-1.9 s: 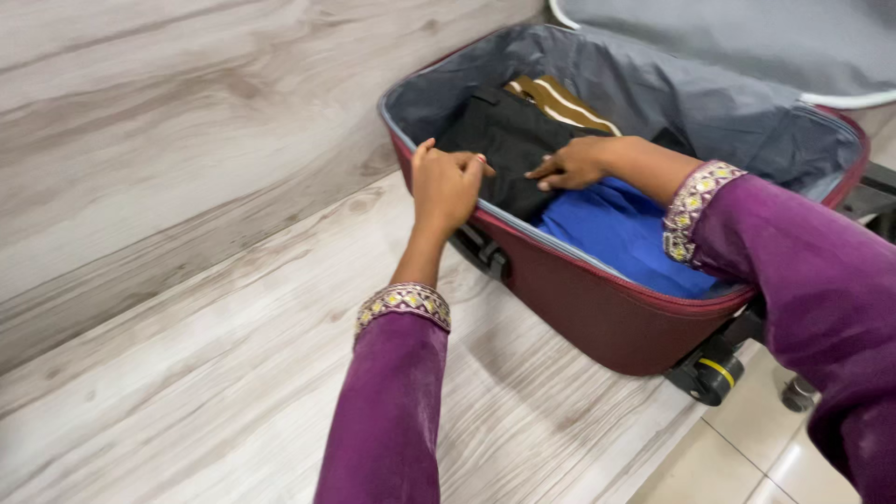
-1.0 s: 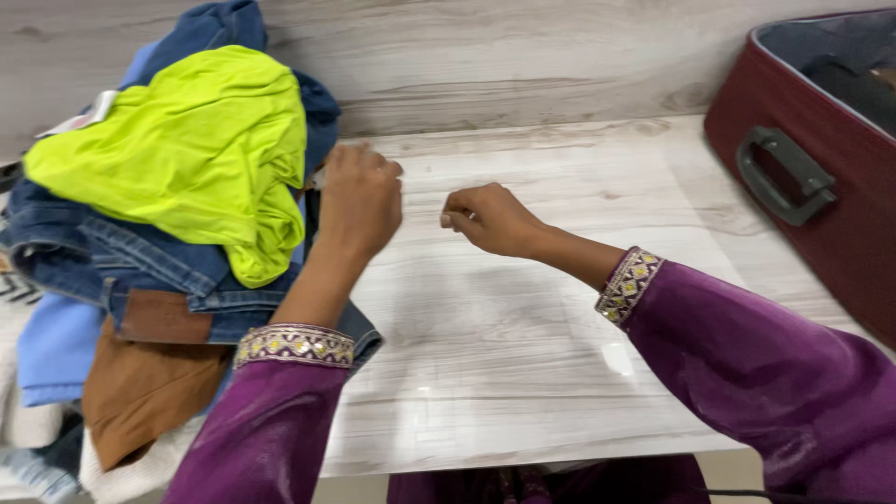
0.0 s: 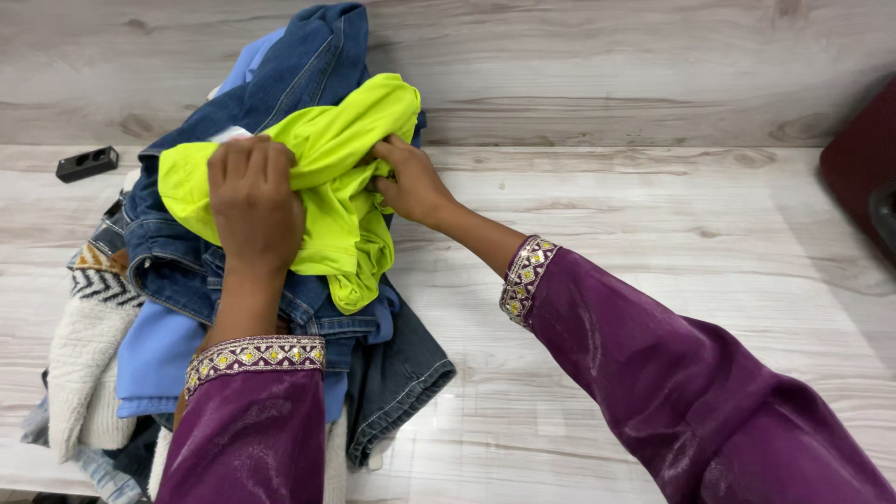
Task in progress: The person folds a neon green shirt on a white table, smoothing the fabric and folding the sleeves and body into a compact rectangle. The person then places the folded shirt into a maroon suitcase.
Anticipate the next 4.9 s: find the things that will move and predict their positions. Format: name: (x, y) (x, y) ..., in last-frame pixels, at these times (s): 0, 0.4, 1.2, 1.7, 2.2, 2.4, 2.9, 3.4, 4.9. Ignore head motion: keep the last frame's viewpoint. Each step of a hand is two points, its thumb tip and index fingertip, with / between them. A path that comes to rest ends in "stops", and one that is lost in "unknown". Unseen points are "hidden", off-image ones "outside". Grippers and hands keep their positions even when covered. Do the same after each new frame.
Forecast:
neon green shirt: (319, 175) (538, 188) (600, 245) (666, 237) (666, 233) (664, 232) (669, 230) (662, 237) (688, 267)
blue denim jeans: (259, 119) (259, 119) (387, 232) (409, 219) (434, 234) (428, 218) (419, 213) (462, 239) (462, 239)
left hand: (285, 168)/(286, 156) (506, 207)/(499, 155) (493, 226)/(517, 187) (454, 240)/(428, 198) (538, 246)/(522, 195) (492, 250)/(477, 203) (472, 242)/(443, 190) (597, 272)/(578, 223) (512, 237)/(517, 221)
right hand: (376, 183)/(358, 155) (581, 164)/(565, 143) (600, 300)/(593, 273) (652, 278)/(656, 251) (632, 313)/(645, 253) (634, 310)/(645, 255) (637, 306)/(648, 255) (682, 268)/(683, 252) (819, 220)/(792, 220)

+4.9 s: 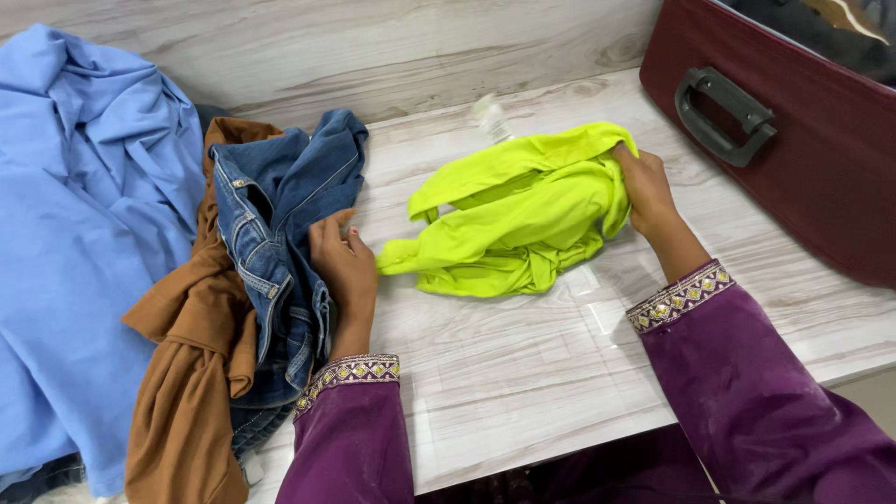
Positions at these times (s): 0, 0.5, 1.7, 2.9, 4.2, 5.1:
neon green shirt: (518, 213) (504, 243) (493, 221) (500, 231) (548, 255) (570, 246)
left hand: (360, 227)/(360, 210) (429, 264)/(445, 250) (476, 261)/(449, 228) (448, 246)/(434, 228) (574, 400)/(575, 385) (465, 279)/(463, 248)
right hand: (613, 145)/(598, 150) (535, 234)/(527, 213) (534, 232)/(537, 197) (537, 219)/(539, 210) unknown

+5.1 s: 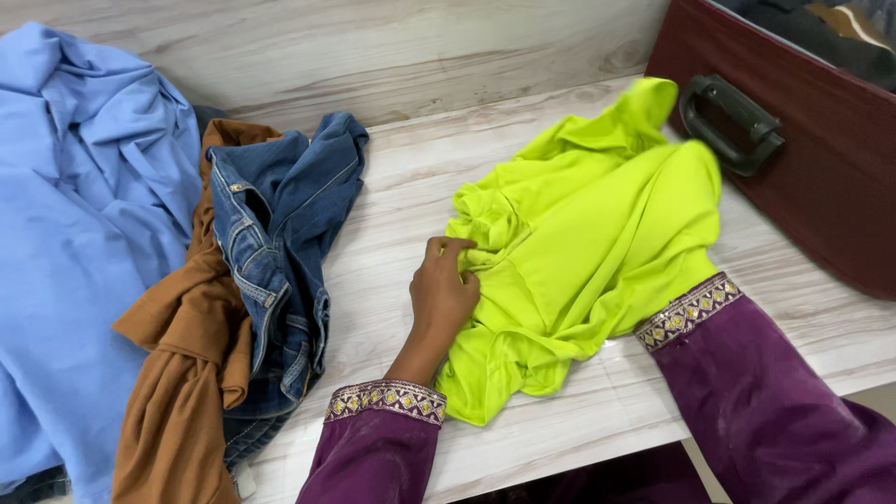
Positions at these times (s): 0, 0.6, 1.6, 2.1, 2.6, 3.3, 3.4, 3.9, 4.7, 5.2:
neon green shirt: (574, 245) (515, 240) (507, 229) (503, 247) (521, 264) (490, 272) (487, 272) (524, 293) (442, 242) (442, 269)
left hand: (468, 277)/(466, 246) (488, 245)/(459, 195) (517, 227)/(482, 192) (586, 292)/(575, 299) (518, 226)/(508, 220) (415, 209)/(423, 207) (402, 213)/(406, 212) (527, 257)/(501, 242) (481, 250)/(489, 212) (525, 255)/(501, 216)

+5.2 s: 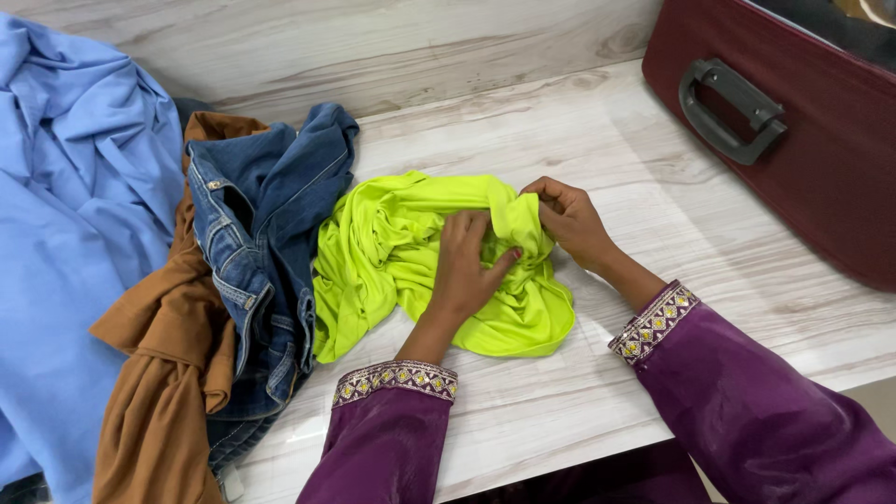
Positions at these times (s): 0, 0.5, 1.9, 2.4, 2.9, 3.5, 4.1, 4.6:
neon green shirt: (434, 263) (462, 263) (459, 264) (454, 257) (466, 258) (460, 259) (458, 262) (487, 268)
left hand: (518, 246)/(493, 207) (454, 222)/(457, 222) (451, 214)/(447, 201) (429, 240)/(408, 213) (457, 242)/(451, 218) (403, 225)/(357, 194) (513, 269)/(518, 223) (439, 225)/(437, 205)
right hand: (530, 203)/(521, 203) (614, 155)/(612, 149) (542, 186)/(549, 150) (614, 187)/(593, 177) (490, 241)/(489, 215) (559, 222)/(552, 223) (518, 239)/(506, 204) (535, 203)/(546, 169)

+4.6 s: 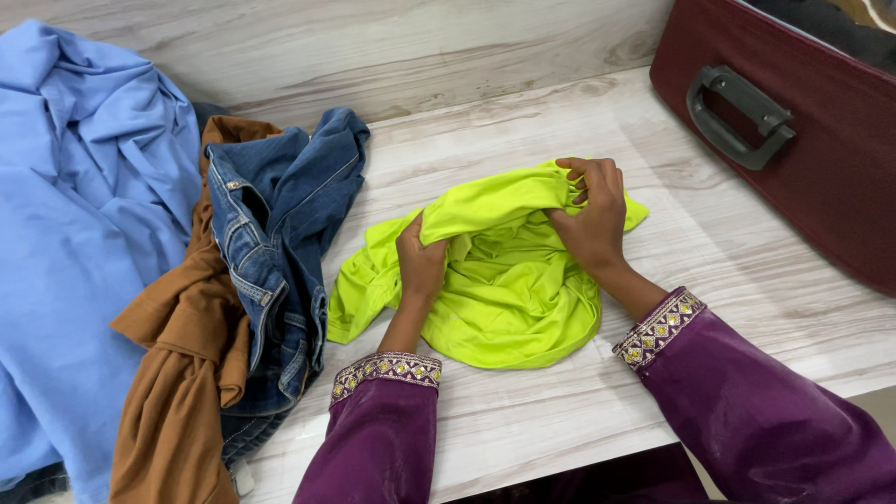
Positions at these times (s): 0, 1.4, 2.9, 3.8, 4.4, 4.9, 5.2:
neon green shirt: (497, 266) (503, 263) (508, 290) (507, 254) (503, 282) (489, 282) (480, 286)
left hand: (450, 222)/(449, 202) (396, 210)/(412, 202) (493, 228)/(485, 221) (354, 212)/(326, 192) (509, 249)/(499, 204) (359, 223)/(366, 217) (392, 219)/(332, 209)
right hand: (547, 202)/(559, 168) (579, 191)/(556, 196) (524, 226)/(497, 208) (629, 151)/(606, 146) (546, 224)/(531, 201) (581, 167)/(568, 164) (547, 206)/(558, 171)

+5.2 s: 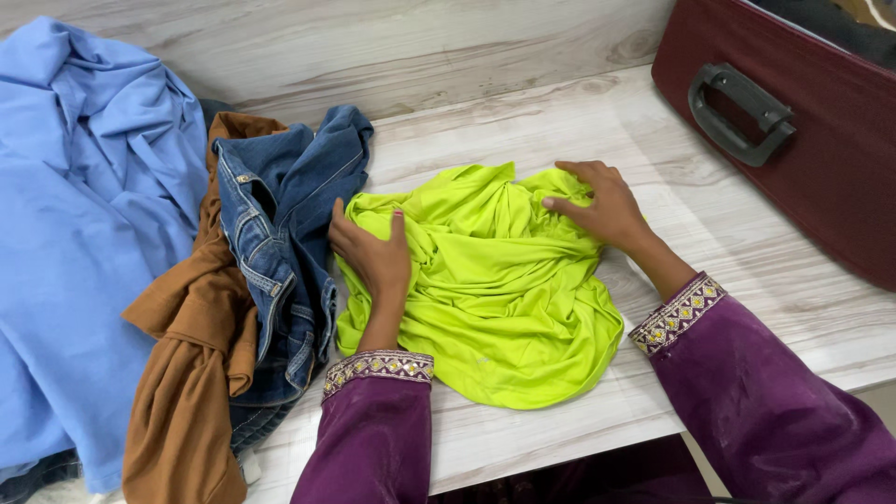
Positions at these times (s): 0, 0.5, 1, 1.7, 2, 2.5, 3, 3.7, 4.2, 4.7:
neon green shirt: (483, 280) (498, 295) (499, 259) (509, 262) (520, 276) (506, 264) (519, 305) (522, 310) (518, 298) (517, 298)
left hand: (396, 214)/(336, 203) (426, 223)/(412, 216) (409, 217)/(396, 187) (481, 252)/(443, 256) (483, 246)/(466, 213) (396, 224)/(387, 214) (450, 258)/(442, 284) (424, 211)/(416, 206) (392, 190)/(391, 187) (398, 187)/(396, 187)
right hand: (550, 201)/(562, 166) (592, 188)/(587, 185) (588, 165)/(591, 138) (588, 179)/(585, 151) (518, 259)/(519, 209) (605, 167)/(610, 147) (632, 182)/(667, 185) (573, 192)/(581, 181) (590, 184)/(586, 159) (554, 189)/(553, 172)

